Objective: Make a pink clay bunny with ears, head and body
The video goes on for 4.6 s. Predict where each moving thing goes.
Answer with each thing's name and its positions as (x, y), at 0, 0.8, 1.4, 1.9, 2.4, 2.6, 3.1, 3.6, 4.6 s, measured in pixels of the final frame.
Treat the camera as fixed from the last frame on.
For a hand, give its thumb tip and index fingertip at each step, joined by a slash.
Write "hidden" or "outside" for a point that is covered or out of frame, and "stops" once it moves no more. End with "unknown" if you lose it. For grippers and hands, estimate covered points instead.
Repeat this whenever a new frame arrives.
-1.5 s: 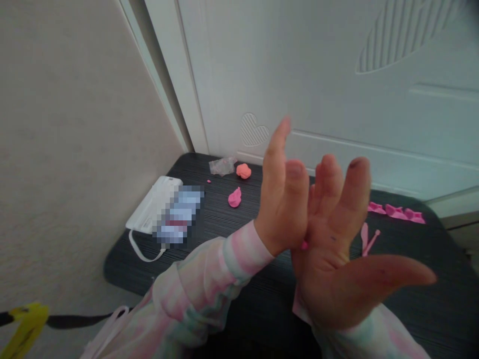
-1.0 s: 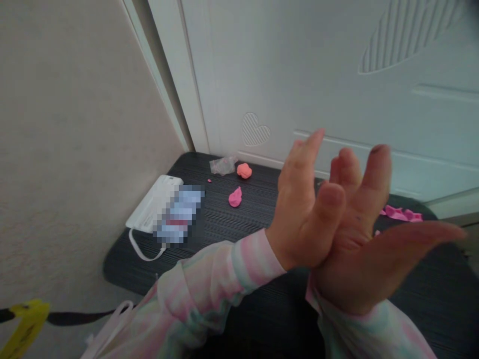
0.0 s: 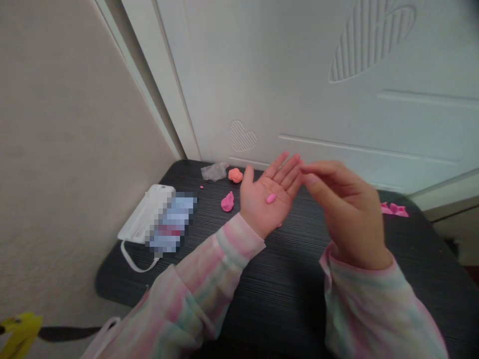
small pink clay ear piece: (271, 198) (299, 184) (305, 180) (305, 181) (307, 184) (308, 185) (298, 203) (297, 218) (294, 221)
pink clay bunny head: hidden (282, 218) (282, 218) (282, 218) (282, 218) (282, 218) (277, 219) (279, 224) (285, 230)
left hand: (251, 164)/(290, 154) (307, 183)/(308, 183) (302, 173)/(303, 175) (306, 182)/(307, 183) (308, 183)/(311, 188) (309, 187)/(307, 189) (281, 212)/(270, 211) (286, 230)/(280, 221) (294, 239)/(287, 227)
right hand: (305, 182)/(296, 169) (301, 189)/(294, 179) (315, 187)/(307, 181) (315, 189)/(311, 175) (309, 195)/(308, 179) (310, 193)/(304, 185) (297, 208)/(293, 202) (297, 221)/(293, 211) (293, 224)/(292, 218)

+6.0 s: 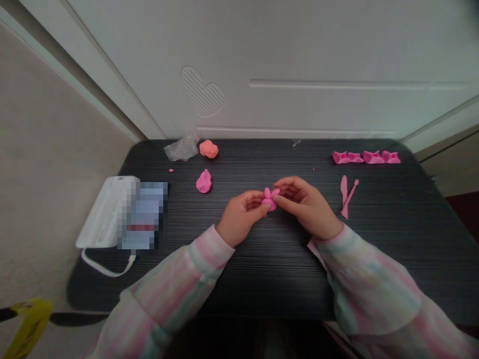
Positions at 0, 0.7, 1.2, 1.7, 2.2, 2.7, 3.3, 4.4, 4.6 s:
small pink clay ear piece: (275, 192) (274, 198) (274, 197) (274, 197) (275, 199) (274, 201) (272, 199) (274, 205) (273, 203)
left hand: (275, 206)/(273, 198) (272, 208)/(270, 203) (272, 208)/(269, 204) (272, 207)/(270, 203) (273, 207)/(273, 203) (275, 203)/(276, 206) stops
right hand: (273, 198)/(275, 188) (279, 202)/(272, 197) (279, 203)/(274, 196) (279, 202)/(275, 196) (279, 204)/(273, 199) (277, 205)/(272, 201) (275, 202)/(272, 198) (275, 208)/(271, 204) (275, 207)/(271, 202)

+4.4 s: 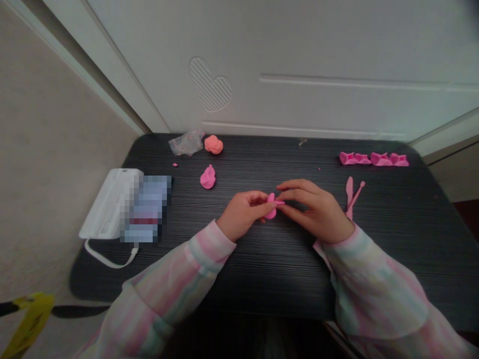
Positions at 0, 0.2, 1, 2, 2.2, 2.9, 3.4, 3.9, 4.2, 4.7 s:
small pink clay ear piece: (279, 203) (279, 201) (280, 190) (274, 190) (274, 190) (271, 188) (270, 191) stops
pink clay bunny head: (271, 209) (271, 207) (272, 198) (269, 200) (268, 201) (274, 203) (276, 206) stops
left hand: (281, 203)/(281, 208) (280, 202)/(279, 206) (278, 204)/(273, 193) (271, 195)/(269, 191) (272, 196)/(269, 192) (267, 201)/(266, 192) (266, 206)/(266, 197) (268, 207)/(264, 203) stops
right hand: (280, 206)/(276, 202) (281, 205)/(277, 200) (275, 201)/(272, 190) (270, 201)/(272, 203) (270, 202)/(270, 200) (277, 199)/(271, 199) (277, 202)/(272, 203) stops

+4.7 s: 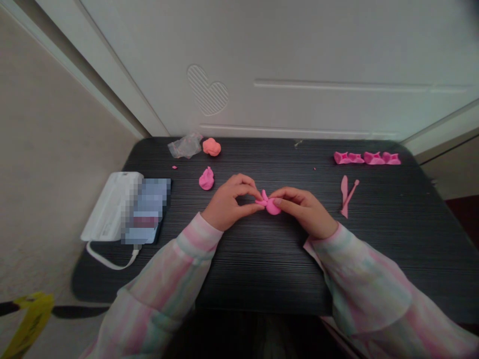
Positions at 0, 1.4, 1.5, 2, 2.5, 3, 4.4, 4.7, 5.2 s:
left hand: (265, 208)/(261, 202) (265, 206)/(264, 197) (265, 205)/(265, 197) (265, 204)/(264, 199) (265, 205)/(264, 198) (264, 204)/(263, 198) (266, 205)/(261, 200) (264, 199)/(259, 192) (264, 207)/(263, 202)

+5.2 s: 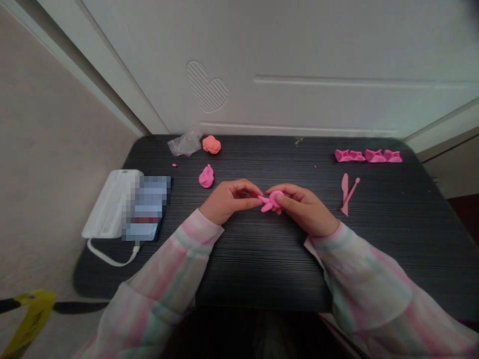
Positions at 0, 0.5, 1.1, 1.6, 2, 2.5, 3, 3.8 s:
small pink clay ear piece: (263, 199) (265, 206) (265, 207) (265, 205) (266, 181) (272, 188) (275, 192) (269, 183)
pink clay bunny head: (275, 199) (274, 203) (275, 202) (275, 201) (271, 189) (266, 199) (268, 201) (265, 196)
left hand: (264, 205)/(263, 200) (263, 211)/(264, 206) (262, 213)/(265, 208) (264, 211)/(265, 203) (267, 203)/(265, 186) (271, 203)/(268, 201) (272, 205)/(271, 200) (260, 192)/(260, 183)
right hand: (273, 198)/(266, 195) (273, 200)/(270, 196) (274, 199)/(270, 195) (274, 199)/(271, 193) (274, 192)/(277, 190) (274, 192)/(274, 182) (271, 196)/(274, 182) (269, 198)/(274, 190)

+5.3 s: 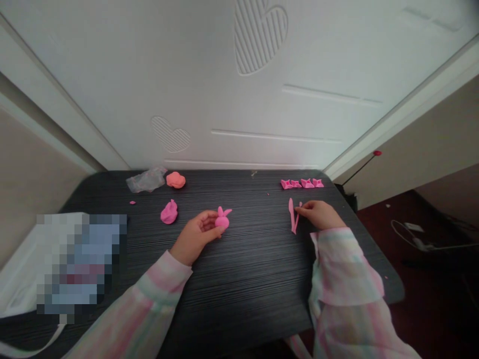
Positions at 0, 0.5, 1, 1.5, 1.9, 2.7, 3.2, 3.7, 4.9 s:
small pink clay ear piece: (228, 211) (233, 224) (234, 234) (230, 239) stops
pink clay bunny head: (222, 221) (222, 226) (224, 233) stops
thin pink ball-tipped sculpting tool: (297, 217) (293, 203) (299, 189) (261, 209) (264, 212) (262, 209) (262, 210) (261, 212) (262, 218)
left hand: (228, 228)/(224, 218) (225, 230)/(221, 222) (224, 236)/(227, 229) (221, 235)/(228, 227) (222, 240)/(232, 235) stops
right hand: (296, 208)/(301, 216) (302, 211)/(299, 208) (294, 203)/(295, 206) (247, 225)/(243, 225) (245, 228)/(237, 228) (246, 225)/(240, 228) (245, 226)/(243, 225) (244, 227)/(241, 228) (242, 231)/(238, 232)

